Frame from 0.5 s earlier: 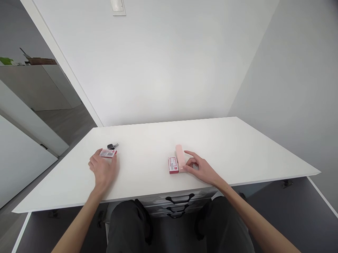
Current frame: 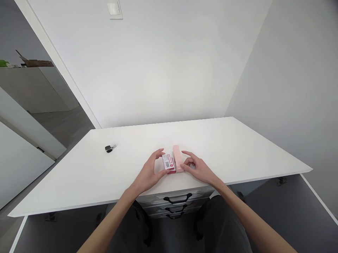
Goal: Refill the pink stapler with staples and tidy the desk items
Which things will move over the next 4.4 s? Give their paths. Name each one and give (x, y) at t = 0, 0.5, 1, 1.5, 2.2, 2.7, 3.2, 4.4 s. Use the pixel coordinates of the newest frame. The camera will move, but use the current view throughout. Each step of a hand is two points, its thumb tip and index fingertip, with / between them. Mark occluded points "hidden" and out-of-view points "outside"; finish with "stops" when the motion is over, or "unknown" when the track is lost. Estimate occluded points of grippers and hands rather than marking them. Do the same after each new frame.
pink stapler: (177, 158) (177, 158) (177, 158) (177, 158) (177, 158) (177, 158) (177, 158) (184, 157)
red and white staple box: (168, 162) (171, 162) (171, 162) (171, 162) (171, 162) (171, 162) (171, 162) (177, 161)
black-headed keys: (110, 148) (110, 148) (111, 147) (117, 148) (166, 151) (171, 152) stops
left hand: (168, 169)/(164, 150) (169, 169)/(164, 151) (116, 149)/(110, 143) (116, 150)/(117, 146) (165, 152)/(162, 147) (162, 158)/(166, 149) (162, 151)/(167, 147) (130, 151)/(134, 150)
right hand: (181, 165)/(181, 153) (182, 164)/(181, 153) (182, 163)/(181, 153) (182, 163)/(181, 153) (181, 163)/(181, 153) (182, 163)/(181, 153) (182, 163)/(181, 154) (149, 161)/(159, 151)

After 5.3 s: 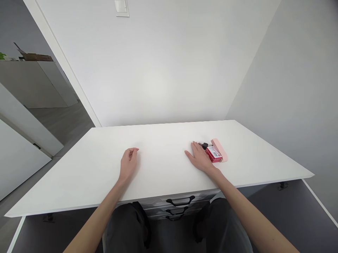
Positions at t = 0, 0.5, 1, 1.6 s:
pink stapler: (220, 150) (233, 148) (236, 146) hidden
red and white staple box: (214, 153) (227, 150) (231, 149) (230, 154)
red and white staple box: (213, 159) (226, 156) (230, 155) (230, 157)
black-headed keys: (204, 145) (217, 143) (220, 142) hidden
right hand: (187, 151)/(192, 143) (199, 147)/(203, 141) (205, 147)/(206, 142) (214, 142)/(212, 143)

